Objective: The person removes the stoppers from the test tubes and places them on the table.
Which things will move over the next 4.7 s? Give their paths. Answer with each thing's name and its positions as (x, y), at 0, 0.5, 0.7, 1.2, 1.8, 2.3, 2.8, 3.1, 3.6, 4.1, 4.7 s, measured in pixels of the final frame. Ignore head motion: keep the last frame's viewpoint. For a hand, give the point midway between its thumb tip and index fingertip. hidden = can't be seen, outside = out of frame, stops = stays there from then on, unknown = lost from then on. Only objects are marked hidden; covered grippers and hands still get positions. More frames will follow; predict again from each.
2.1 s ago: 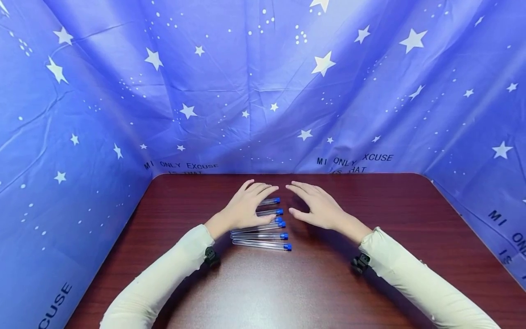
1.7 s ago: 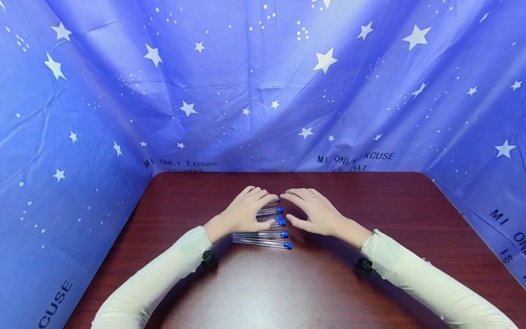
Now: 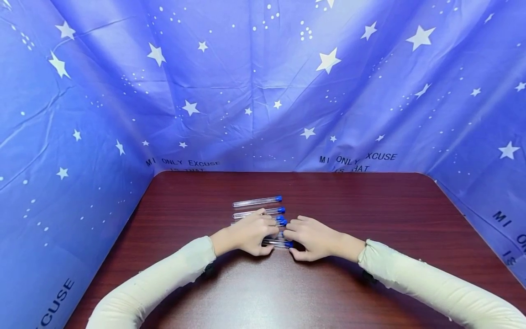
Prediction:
clear test tube: (264, 242) (264, 242) (264, 241) (261, 236) (260, 215) (262, 191) (263, 180) stops
blue stopper: (289, 244) (289, 243) (288, 243) (288, 238) (287, 216) (288, 192) (290, 180) stops
left hand: (280, 244) (281, 244) (281, 243) (280, 239) (277, 217) (276, 192) (278, 182) stops
right hand: (296, 246) (296, 245) (297, 244) (299, 240) (297, 219) (298, 193) (299, 183) (297, 183) (299, 186) stops

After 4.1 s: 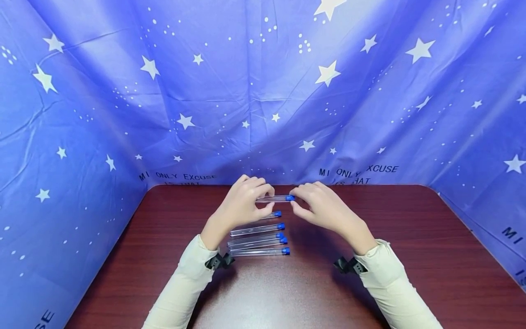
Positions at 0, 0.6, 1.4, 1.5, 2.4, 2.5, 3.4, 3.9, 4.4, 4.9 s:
right hand: (298, 200) (300, 202) (302, 205) (301, 205) (299, 204) (300, 204) (301, 209) stops

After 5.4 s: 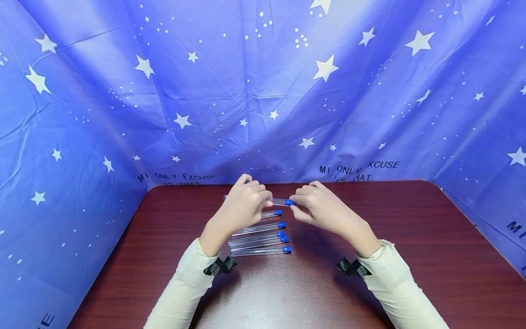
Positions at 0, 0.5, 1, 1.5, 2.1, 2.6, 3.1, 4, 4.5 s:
right hand: (304, 208) (302, 207) (301, 200) (300, 199) (299, 199) (302, 198) stops

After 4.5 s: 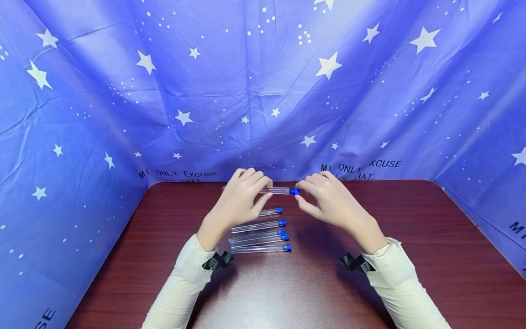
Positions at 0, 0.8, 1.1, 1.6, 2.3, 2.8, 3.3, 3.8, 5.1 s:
clear test tube: (257, 190) (256, 190) (259, 194) (265, 204) (274, 215) (273, 226) (274, 238) (273, 248) (270, 259)
blue stopper: (295, 192) (300, 187) (302, 184) (302, 183) (306, 184) (307, 193) (305, 202) (306, 211) (307, 223)
left hand: (278, 191) (277, 192) (279, 196) (284, 207) (295, 216) (293, 229) (295, 241) (295, 250) (295, 260)
right hand: (304, 193) (309, 189) (311, 187) (311, 185) (317, 184) (318, 194) (317, 204) (318, 214) (317, 226)

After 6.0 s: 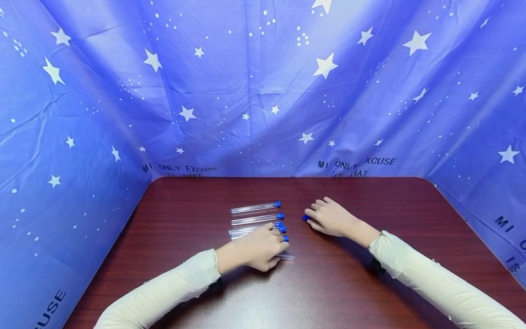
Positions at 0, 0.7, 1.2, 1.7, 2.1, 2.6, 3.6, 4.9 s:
left hand: (288, 256) (287, 257) (288, 258) (288, 259) (288, 259) (288, 259) (289, 259) (280, 239)
right hand: (315, 219) (315, 219) (316, 219) (315, 219) (316, 219) (316, 219) (316, 219) (299, 227)

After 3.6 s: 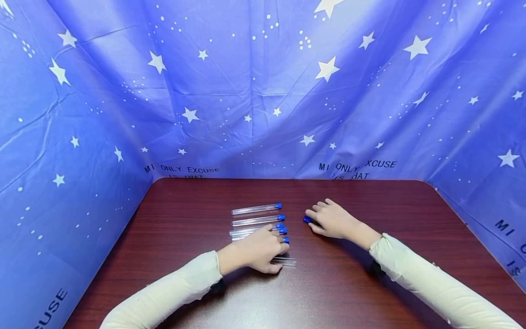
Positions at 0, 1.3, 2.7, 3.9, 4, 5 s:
clear test tube with blue stopper: hidden (261, 241) (261, 241) (261, 239) (261, 239) (262, 208)
left hand: (289, 261) (281, 240) (279, 239) (280, 239) (280, 240) (277, 209)
right hand: (317, 221) (300, 228) (294, 241) (294, 240) (294, 240) (297, 209)

